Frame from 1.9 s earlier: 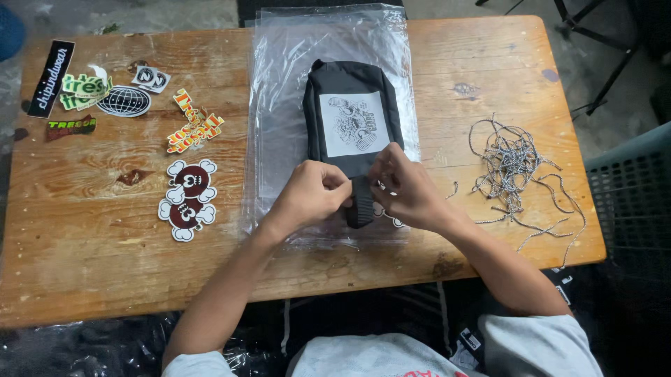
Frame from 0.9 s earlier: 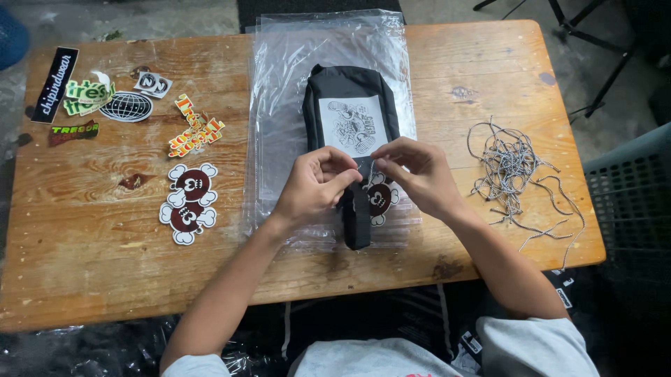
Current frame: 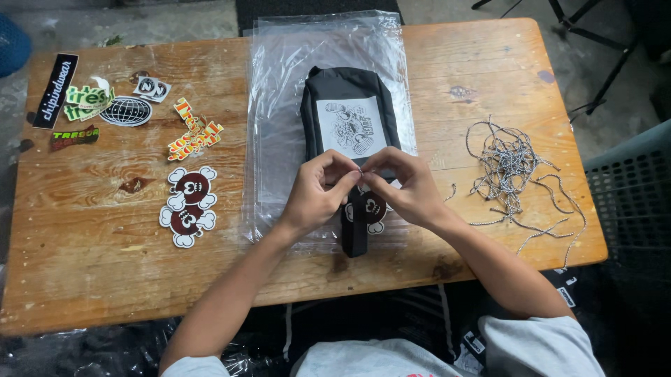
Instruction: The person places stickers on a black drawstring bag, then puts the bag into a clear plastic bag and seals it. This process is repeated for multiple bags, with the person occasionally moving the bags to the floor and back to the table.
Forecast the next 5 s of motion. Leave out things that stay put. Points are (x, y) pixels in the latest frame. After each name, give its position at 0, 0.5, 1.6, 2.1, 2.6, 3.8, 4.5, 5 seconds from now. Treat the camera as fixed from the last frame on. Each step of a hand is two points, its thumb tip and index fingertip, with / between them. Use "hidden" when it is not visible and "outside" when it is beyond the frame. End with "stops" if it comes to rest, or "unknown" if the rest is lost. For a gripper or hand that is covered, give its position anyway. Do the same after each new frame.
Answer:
left hand: (358, 174)/(361, 169) (362, 175)/(359, 172) (356, 180)/(360, 181) (357, 175)/(362, 178) (360, 176)/(363, 176) (354, 175)/(362, 183) (354, 173)/(359, 177) (354, 180)/(351, 185)
right hand: (361, 176)/(359, 169) (359, 177)/(355, 172) (366, 177)/(367, 179) (363, 184)/(368, 185) (368, 170)/(366, 177) (365, 176)/(358, 177) (364, 172)/(366, 169) (371, 176)/(370, 182)

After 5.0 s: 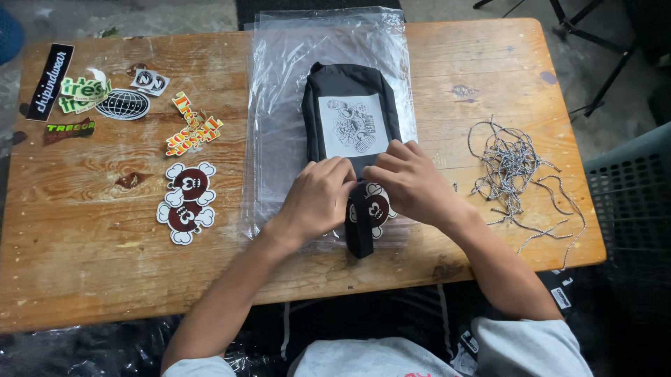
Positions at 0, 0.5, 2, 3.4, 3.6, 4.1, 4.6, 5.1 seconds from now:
black pouch with cartoon print patch: (351, 126) (351, 126) (350, 131) (430, 200) (430, 232) (410, 211) (371, 120) (361, 102)
skull and crossbones tag: (374, 209) (367, 213) (358, 136) (440, 208) (449, 241) (421, 217) (377, 125) (365, 104)
short gray string: (361, 181) (357, 179) (346, 171) (469, 252) (496, 294) (437, 260) (380, 162) (363, 139)
clear plastic bag: (330, 127) (330, 127) (330, 127) (330, 127) (332, 134) (334, 134) (338, 138) (334, 140)
left hand: (357, 179)/(353, 184) (347, 173)/(350, 177) (323, 155)/(300, 133) (313, 177)/(313, 175) (319, 164)/(314, 171) (355, 182)/(352, 184) (354, 181)/(354, 190) (343, 204)/(336, 194)
right hand: (374, 175)/(372, 182) (366, 219)/(385, 185) (379, 142)/(407, 154) (471, 230)/(476, 221) (489, 264)/(489, 254) (454, 239)/(442, 236) (391, 159)/(389, 153) (369, 146)/(370, 134)

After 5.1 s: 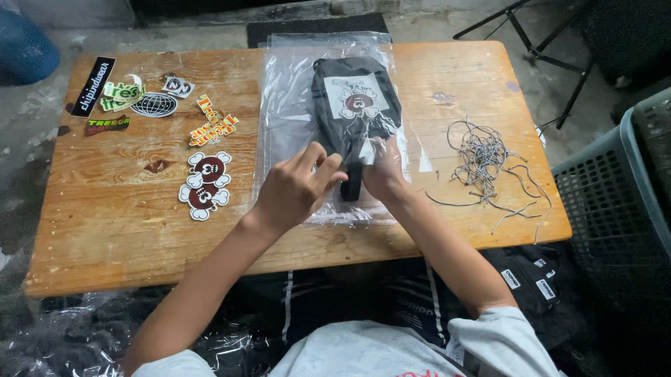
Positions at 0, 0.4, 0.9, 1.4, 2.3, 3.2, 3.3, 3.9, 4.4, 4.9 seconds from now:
orange and yellow lettering sticker: (209, 111) (209, 111) (209, 111) (209, 111) (209, 111) (320, 144) (350, 166) (352, 195) (386, 210) (373, 167)
left hand: (341, 172)/(335, 165) (289, 197)/(287, 181) (290, 199)/(281, 196) (338, 164)/(330, 132) (293, 211)/(297, 199) (333, 207)/(329, 184) (337, 212)/(333, 185) (342, 166)/(335, 173) (331, 202)/(327, 195) (350, 149)/(343, 150)
right hand: (362, 138)/(363, 129) (362, 142)/(396, 140) (368, 175)/(386, 164) (364, 149)/(371, 126) (230, 124)/(221, 118) (346, 157)/(338, 157) (374, 179)/(367, 181) (375, 220)/(363, 204) (408, 218)/(399, 217) (343, 183)/(339, 158)

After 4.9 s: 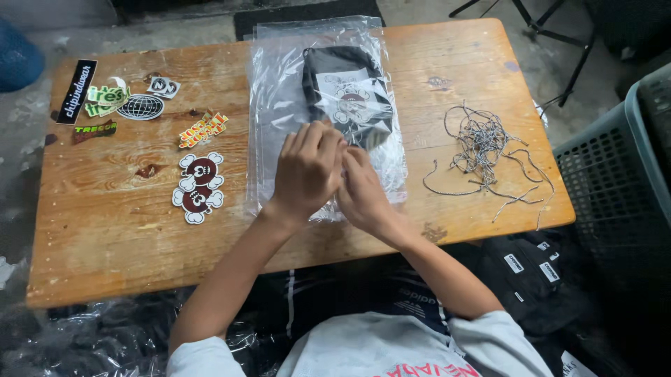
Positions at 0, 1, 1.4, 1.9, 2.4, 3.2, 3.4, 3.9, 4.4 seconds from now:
black pouch with cartoon print patch: (347, 101) (347, 101) (347, 101) (347, 101) (347, 101) (347, 101) (347, 101) (355, 96) (230, 281)
clear plastic bag: (327, 117) (325, 118) (325, 117) (322, 110) (321, 99) (323, 96) (325, 95) (340, 95) (206, 280)
orange and yellow lettering sticker: (368, 160) (340, 81) (340, 81) (340, 81) (340, 81) (340, 81) (340, 81) hidden hidden
left hand: (343, 142)/(336, 144) (282, 215)/(297, 197) (257, 212)/(280, 192) (271, 223)/(280, 195) (268, 152)/(267, 162) (306, 166)/(339, 136) (322, 148)/(339, 135) (330, 130)/(350, 87) (181, 329)/(130, 330)
right hand: (339, 177)/(333, 152) (366, 216)/(384, 175) (420, 175)/(409, 164) (414, 156)/(409, 153) (402, 131)/(402, 137) (394, 115)/(396, 122) (394, 120)/(395, 129) (362, 106)/(370, 93) (287, 211)/(276, 195)

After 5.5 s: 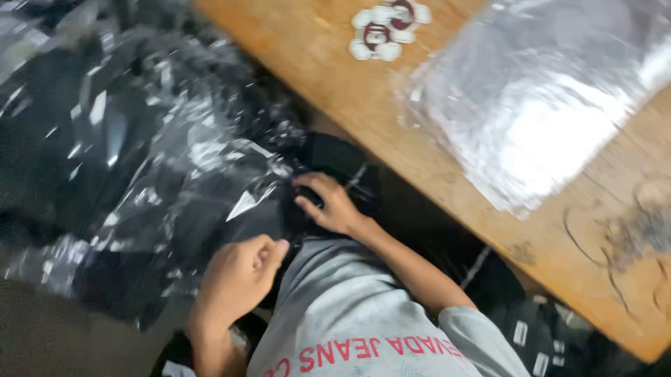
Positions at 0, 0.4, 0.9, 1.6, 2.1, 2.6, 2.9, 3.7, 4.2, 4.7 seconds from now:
black pouch with Shanks patch: hidden hidden outside outside (667, 327) (620, 138) (579, 129) (556, 99) (597, 64) (597, 62)
left hand: (287, 245)/(268, 269) (456, 310)/(448, 307) outside outside (579, 284)/(634, 269) (557, 158)/(570, 123) (612, 61)/(601, 38) (565, 18)/(550, 21) outside/(557, 2) (572, 5)/(564, 7)
right hand: (297, 200)/(294, 184) (407, 263)/(418, 250) outside outside outside outside (668, 61)/outside (663, 91)/(664, 90) (635, 136)/(634, 155) (622, 124)/(624, 149)

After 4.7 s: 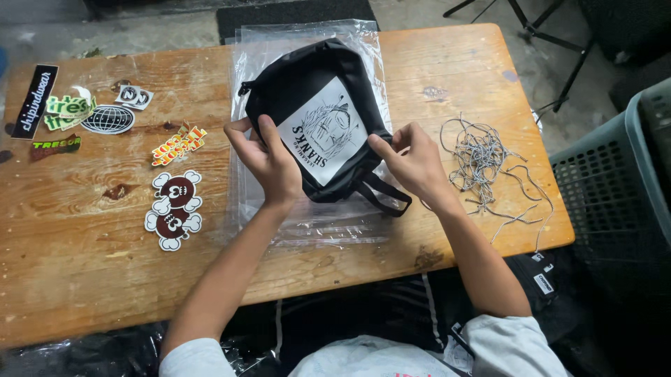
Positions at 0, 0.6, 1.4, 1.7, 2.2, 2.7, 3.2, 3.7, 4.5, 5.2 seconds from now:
black pouch with Shanks patch: (318, 124) (341, 137) (328, 145) stops
short gray string: hidden hidden hidden (500, 140) (563, 120) (464, 145) (303, 286) (256, 270) (302, 187) (328, 139)
skull and crossbones tag: (176, 191) (176, 191) (176, 191) (176, 191) (176, 191) (176, 191) (176, 191) (183, 201) (312, 133) (306, 158)
left hand: (260, 120)/(258, 123) (285, 91)/(275, 95) (365, 193)/(373, 185) (372, 190)/(379, 185) (375, 195)/(380, 189) (330, 229)/(336, 225) (323, 280)/(325, 273) (270, 266)/(284, 254) (315, 132)/(319, 127) (318, 150)/(325, 141)
right hand: (374, 138)/(394, 144) (409, 162)/(412, 179) (473, 149)/(470, 139) (495, 136)/(498, 132) (569, 109)/(579, 102) (477, 135)/(458, 138) (235, 153)/(225, 159) (187, 199)/(194, 176) (367, 111)/(351, 106) (332, 147)/(335, 150)

